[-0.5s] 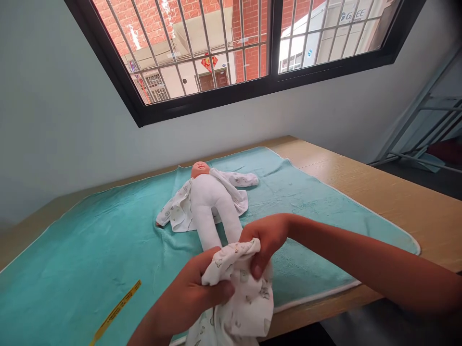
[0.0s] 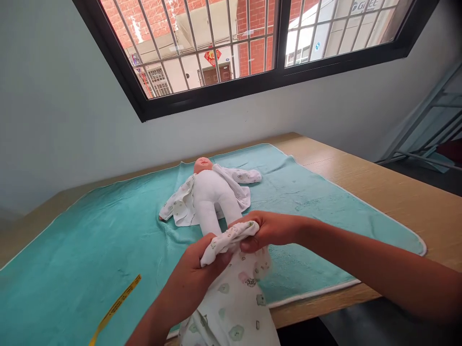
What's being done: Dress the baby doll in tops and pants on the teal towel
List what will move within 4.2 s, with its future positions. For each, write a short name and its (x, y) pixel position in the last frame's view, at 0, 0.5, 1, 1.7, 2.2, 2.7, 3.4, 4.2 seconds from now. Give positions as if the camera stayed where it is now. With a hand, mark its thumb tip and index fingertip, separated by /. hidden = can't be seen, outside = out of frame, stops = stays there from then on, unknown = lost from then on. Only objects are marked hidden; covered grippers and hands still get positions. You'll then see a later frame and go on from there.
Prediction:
white patterned baby pants: (231, 288) (238, 303) (246, 303) (254, 294) (249, 287) (241, 277) (236, 263) (227, 258)
left hand: (229, 250)/(226, 261) (232, 271)/(240, 272) (238, 279)/(244, 272) (252, 272)/(249, 267) (244, 263)/(247, 245) (246, 237)/(241, 228) (233, 221)/(235, 221) (206, 224)/(199, 235)
right hand: (241, 261)/(233, 258) (271, 330)/(251, 308) outside/(267, 326) (265, 318)/(258, 297) (260, 258)/(251, 243) (259, 240)/(246, 221) (243, 203)/(238, 200) (247, 214)/(248, 214)

